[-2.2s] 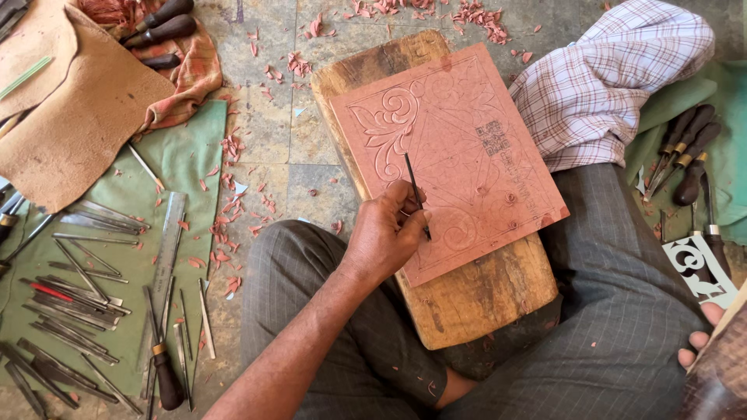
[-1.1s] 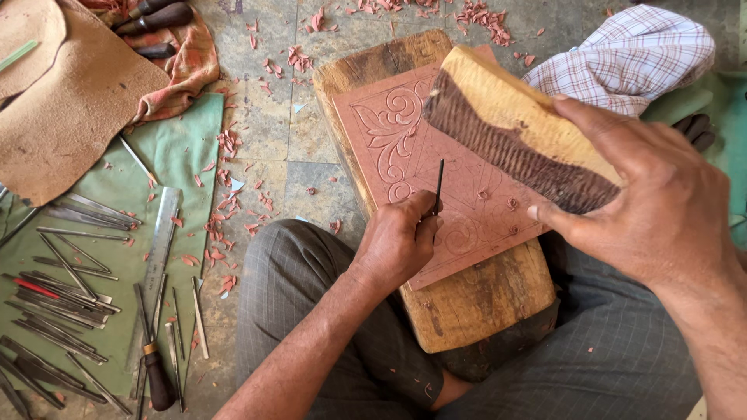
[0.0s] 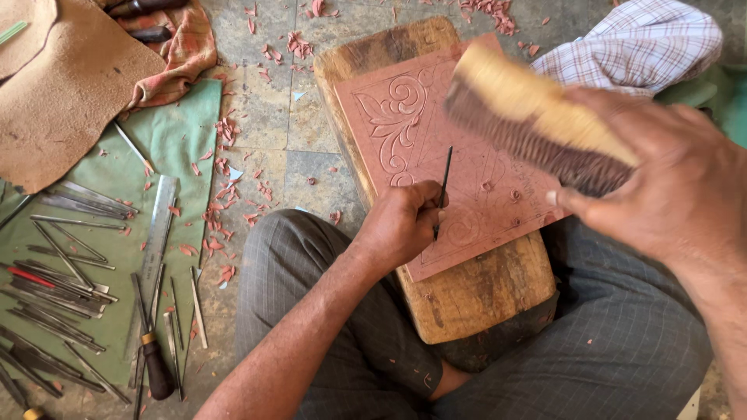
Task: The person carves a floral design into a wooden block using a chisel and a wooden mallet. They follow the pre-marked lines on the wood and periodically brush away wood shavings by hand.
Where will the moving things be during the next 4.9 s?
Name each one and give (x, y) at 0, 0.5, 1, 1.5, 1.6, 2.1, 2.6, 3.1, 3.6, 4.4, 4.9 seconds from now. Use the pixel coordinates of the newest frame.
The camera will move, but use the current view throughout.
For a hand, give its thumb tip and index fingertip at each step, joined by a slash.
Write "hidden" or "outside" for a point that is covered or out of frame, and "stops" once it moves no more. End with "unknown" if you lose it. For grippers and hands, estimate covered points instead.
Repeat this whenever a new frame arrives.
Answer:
thin metal chisel: (444, 192) (448, 199) (457, 202) (462, 203) (462, 206) (468, 211) (471, 218) (475, 224) (475, 224) (472, 233) (473, 232)
two-tone wooden block mallet: (542, 126) (541, 155) (572, 136) (590, 151) (588, 158) (605, 169) (576, 203) (610, 200) (609, 207) (575, 238) (578, 239)
left hand: (439, 212)/(439, 209) (439, 216)/(445, 209) (446, 218)/(452, 214) (452, 227)/(448, 219) (447, 225)/(452, 218) (449, 230)/(458, 224) (451, 238)/(455, 231) (460, 243)/(462, 232) (458, 245)/(464, 234) (454, 248)/(461, 240) (455, 247)/(460, 241)
right hand: (545, 201)/(570, 103) (554, 222)/(573, 124) (553, 230)/(587, 134) (564, 233)/(610, 141) (559, 245)/(602, 153) (567, 246)/(623, 163) (562, 259)/(621, 183) (559, 271)/(625, 204) (560, 269)/(636, 205) (552, 293)/(623, 229) (547, 300)/(609, 240)

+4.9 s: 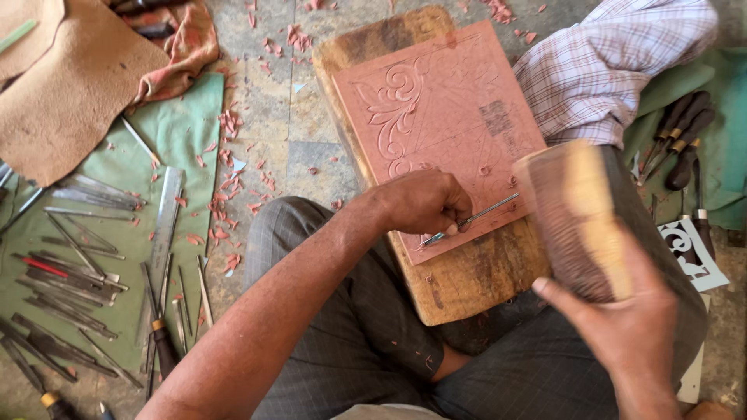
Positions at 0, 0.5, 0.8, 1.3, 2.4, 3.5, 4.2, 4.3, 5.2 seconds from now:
thin metal chisel: (470, 219) (391, 200) (421, 264) (420, 281) (508, 187) (504, 194) (505, 185) (503, 183) (493, 170)
two-tone wooden block mallet: (574, 224) (714, 276) (705, 356) hidden hidden hidden (615, 193) (605, 195) (631, 156)
left hand: (453, 235)/(458, 229) (389, 221)/(387, 216) (411, 277)/(414, 261) (403, 287)/(403, 276) (479, 198)/(484, 194) (470, 191)/(480, 200) (470, 189)/(478, 194) (469, 188)/(479, 193) (456, 180)/(463, 184)
right hand: (544, 285)/(606, 224) (625, 305)/(678, 262) (638, 307)/(693, 278) (640, 317)/(692, 300) (643, 316)/(698, 301) unknown

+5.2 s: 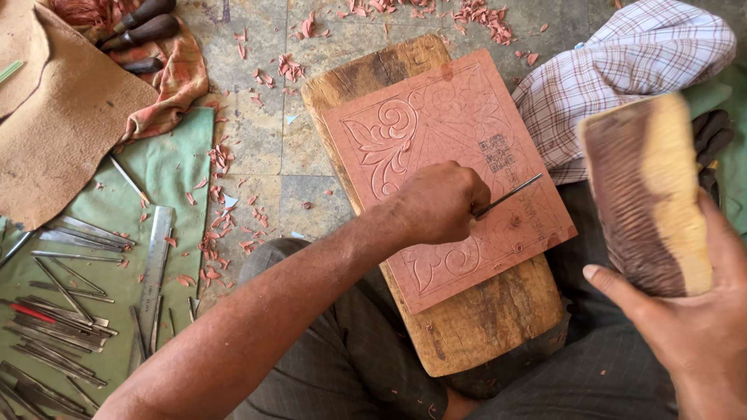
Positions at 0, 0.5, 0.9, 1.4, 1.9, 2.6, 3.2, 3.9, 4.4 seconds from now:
thin metal chisel: (496, 203) (487, 197) (479, 193) (471, 189) (458, 190) (433, 200) (423, 209) (415, 216) (408, 226)
two-tone wooden block mallet: (645, 198) (624, 182) (606, 165) (602, 126) (568, 126) (504, 142) (469, 149) (439, 132) (417, 171)
left hand: (457, 214)/(465, 218) (452, 213)/(462, 214) (447, 211)/(456, 216) (440, 215)/(447, 218) (436, 215)/(443, 219) (430, 219)/(429, 224) (424, 223)/(427, 213) (417, 227)/(424, 227) (413, 229)/(415, 233)
right hand: (587, 272)/(654, 192) (589, 256)/(656, 164) (579, 246)/(629, 150) (571, 224)/(622, 116) (558, 212)/(585, 104) (530, 212)/(528, 105) (517, 205)/(495, 100) (512, 208)/(457, 113) (502, 225)/(424, 148)

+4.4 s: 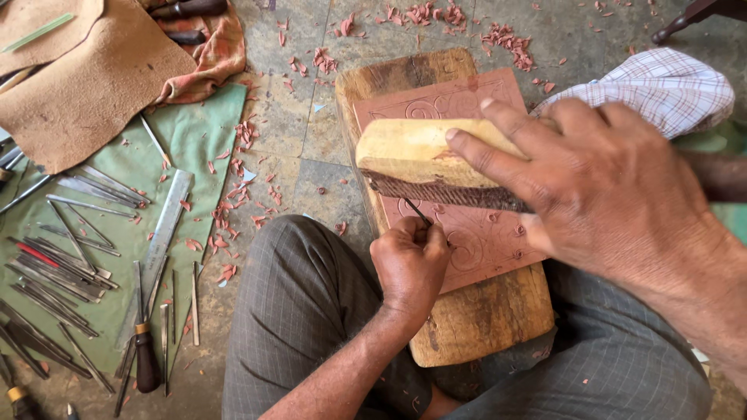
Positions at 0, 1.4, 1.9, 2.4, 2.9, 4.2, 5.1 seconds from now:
thin metal chisel: (427, 222) (433, 239) (445, 250) (457, 262) (469, 273) (513, 235) (517, 241)
two-tone wooden block mallet: (455, 163) (413, 196) (413, 219) (474, 209) outside outside (650, 253)
left hand: (432, 224)/(432, 230) (429, 234)/(430, 237) (433, 231)/(422, 229) (421, 235)/(423, 237) (461, 300)/(447, 300) (484, 248)/(496, 240) (489, 258)/(487, 247)
right hand: (523, 226)/(469, 142) (453, 207)/(405, 175) (453, 230)/(400, 202) (553, 257)/(507, 184) (729, 394)/(706, 362) (737, 418)/(700, 383) (604, 316)/(681, 246)

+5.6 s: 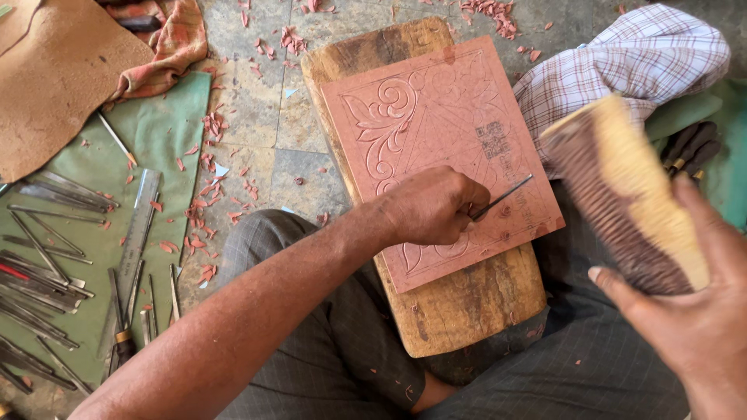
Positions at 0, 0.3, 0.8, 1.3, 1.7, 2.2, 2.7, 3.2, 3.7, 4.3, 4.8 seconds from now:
thin metal chisel: (490, 205) (483, 196) (462, 192) (449, 197) (434, 202) (420, 211) (415, 224) hidden hidden hidden (491, 200)
two-tone wooden block mallet: (624, 198) (619, 171) (566, 146) (530, 151) (515, 130) (473, 143) (442, 168) (406, 183) (372, 209) (429, 193) (614, 240)
left hand: (461, 221)/(466, 221) (455, 217)/(462, 215) (438, 213)/(443, 220) (437, 220)/(436, 221) (430, 221)/(430, 224) (426, 226)/(419, 237) (423, 231)/(419, 242) (421, 234)/(422, 234) (420, 239)/(418, 238) (415, 218)/(405, 204) (474, 220)/(491, 204)
right hand: (591, 271)/(657, 181) (583, 252)/(644, 157) (561, 235)/(595, 128) (566, 224)/(575, 122) (550, 217)/(551, 109) (534, 226)/(498, 122) (524, 187)/(456, 147) (476, 202)/(421, 164) (441, 219)/(373, 186) (516, 227)/(461, 174) (580, 311)/(643, 225)

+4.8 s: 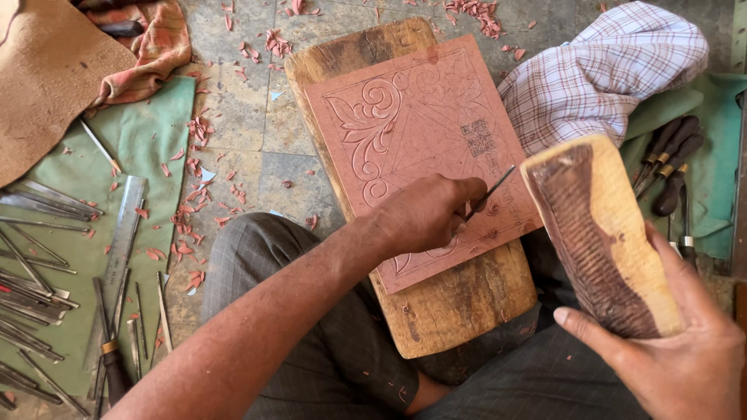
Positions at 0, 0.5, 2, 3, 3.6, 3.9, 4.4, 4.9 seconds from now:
thin metal chisel: (483, 199) (493, 216) (502, 245) (396, 195) (396, 244) (398, 244) (399, 246) hidden
two-tone wooden block mallet: (602, 237) (597, 236) (618, 294) (691, 357) (683, 351) (678, 324) (511, 203) (401, 211)
left hand: (467, 220)/(483, 204) (467, 232)/(477, 225) (471, 246)/(471, 246) (413, 189)/(405, 188) (417, 231)/(409, 235) (417, 230)/(410, 235) (420, 235)/(414, 240) (433, 239)/(424, 222)
right hand: (571, 308)/(630, 222) (575, 295)/(651, 220) (553, 340)/(641, 290) (601, 344)/(644, 306) (593, 337)/(642, 299) (583, 333)/(639, 285) (566, 257)/(570, 185) (469, 215)/(398, 188)

